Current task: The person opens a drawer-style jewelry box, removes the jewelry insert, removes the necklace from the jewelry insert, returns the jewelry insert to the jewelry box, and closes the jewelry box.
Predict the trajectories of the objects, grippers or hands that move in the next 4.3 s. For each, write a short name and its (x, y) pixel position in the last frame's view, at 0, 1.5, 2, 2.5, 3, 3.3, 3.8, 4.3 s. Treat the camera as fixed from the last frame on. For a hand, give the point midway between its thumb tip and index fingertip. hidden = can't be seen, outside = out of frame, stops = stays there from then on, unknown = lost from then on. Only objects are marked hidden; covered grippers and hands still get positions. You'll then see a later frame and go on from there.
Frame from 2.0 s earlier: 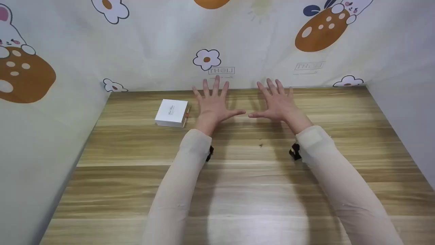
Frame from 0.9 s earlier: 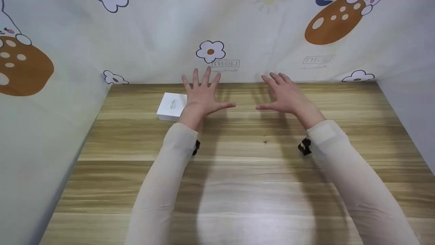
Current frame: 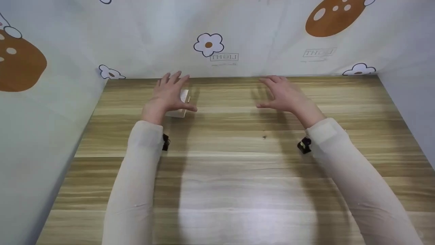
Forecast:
white jewelry box sleeve: (179, 104) (195, 103) (207, 104) stops
tan jewelry box drawer: hidden (205, 107) (218, 108) (219, 107) hidden hidden hidden hidden
left hand: (189, 95) (191, 105) (203, 107) stops
right hand: (256, 94) (249, 103) (233, 106) (222, 106) stops

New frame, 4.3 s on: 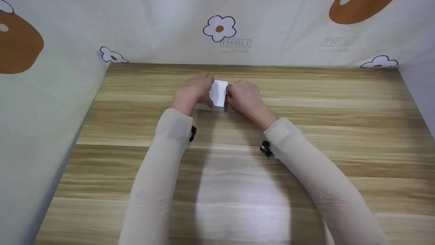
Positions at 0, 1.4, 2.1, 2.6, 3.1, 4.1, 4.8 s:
tan jewelry box drawer: hidden (229, 100) (232, 101) (235, 101) (237, 101) (238, 102) (242, 103)
black foam jewelry insert: hidden (229, 95) (232, 96) (234, 97) (236, 97) (238, 98) (242, 98)
silver pendant necklace: hidden (227, 98) (232, 99) (237, 99) (240, 100) (242, 101) (249, 101)
right hand: (229, 97) (237, 98) (243, 99) (247, 100) (252, 101) (254, 102) (262, 101)

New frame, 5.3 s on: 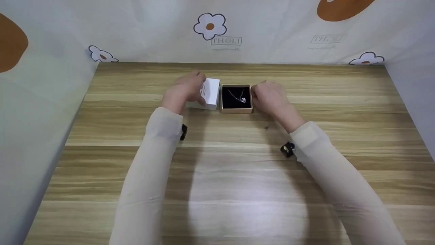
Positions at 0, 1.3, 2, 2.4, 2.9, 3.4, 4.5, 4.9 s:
tan jewelry box drawer: (237, 101) (228, 107) stops
silver pendant necklace: (243, 99) (237, 98) (237, 98) (237, 98) hidden hidden (234, 103) (234, 103)
right hand: (256, 99) (254, 95) (239, 94) (233, 97) (232, 99) (232, 99) (228, 88) (236, 85)

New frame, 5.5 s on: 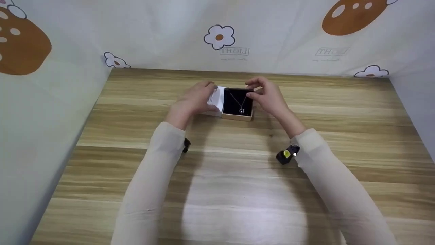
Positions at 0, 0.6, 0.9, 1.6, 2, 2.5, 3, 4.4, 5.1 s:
white jewelry box sleeve: (215, 100) (203, 97) stops
black foam jewelry insert: (238, 101) (239, 99) (241, 98) (246, 92) (250, 90) (254, 90) (257, 88) (254, 86) (254, 91)
silver pendant necklace: (241, 109) (243, 105) (244, 104) (251, 100) (255, 98) (260, 97) (263, 96) hidden hidden
left hand: (215, 101) (224, 94) (226, 92) (231, 90) (235, 87) (238, 89) (240, 89) (245, 90) (245, 94)
right hand: (244, 91) (248, 85) (247, 84) (255, 77) (260, 74) (263, 73) (273, 67) (251, 84) (250, 88)

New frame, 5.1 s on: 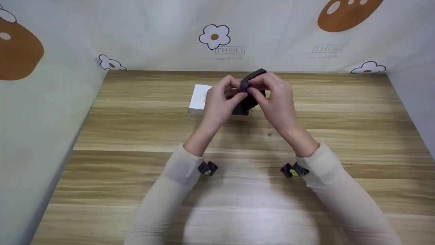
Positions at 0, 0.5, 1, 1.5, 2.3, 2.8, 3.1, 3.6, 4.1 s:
black foam jewelry insert: (250, 91) (248, 93) (248, 98) (247, 98) (245, 97) (245, 103) (245, 104) (247, 107) (247, 109)
silver pendant necklace: hidden hidden (254, 102) (255, 104) hidden hidden hidden (251, 94) (259, 102)
left hand: (242, 93) (240, 96) (239, 97) (238, 97) (236, 97) (237, 100) (238, 101) (240, 104) (239, 106)
right hand: (246, 87) (247, 91) (247, 91) (247, 89) (244, 97) (245, 95) (245, 94) (246, 91) (255, 79)

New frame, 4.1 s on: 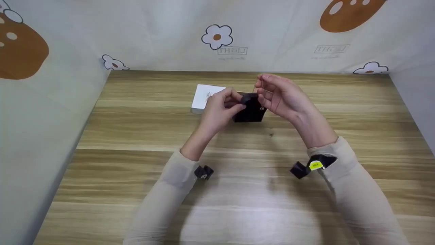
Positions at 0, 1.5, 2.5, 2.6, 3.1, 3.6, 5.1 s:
black foam jewelry insert: (249, 108) (244, 97) (244, 93) (244, 93) (243, 92) (242, 92) (240, 95)
silver pendant necklace: (261, 102) (261, 98) (262, 93) (262, 95) (262, 99) (262, 100) (259, 102)
left hand: (241, 105) (229, 97) (229, 92) (228, 92) (227, 91) (226, 92) (225, 95)
right hand: (257, 79) (279, 72) (270, 81) (269, 82) (265, 86) (265, 89) (261, 91)

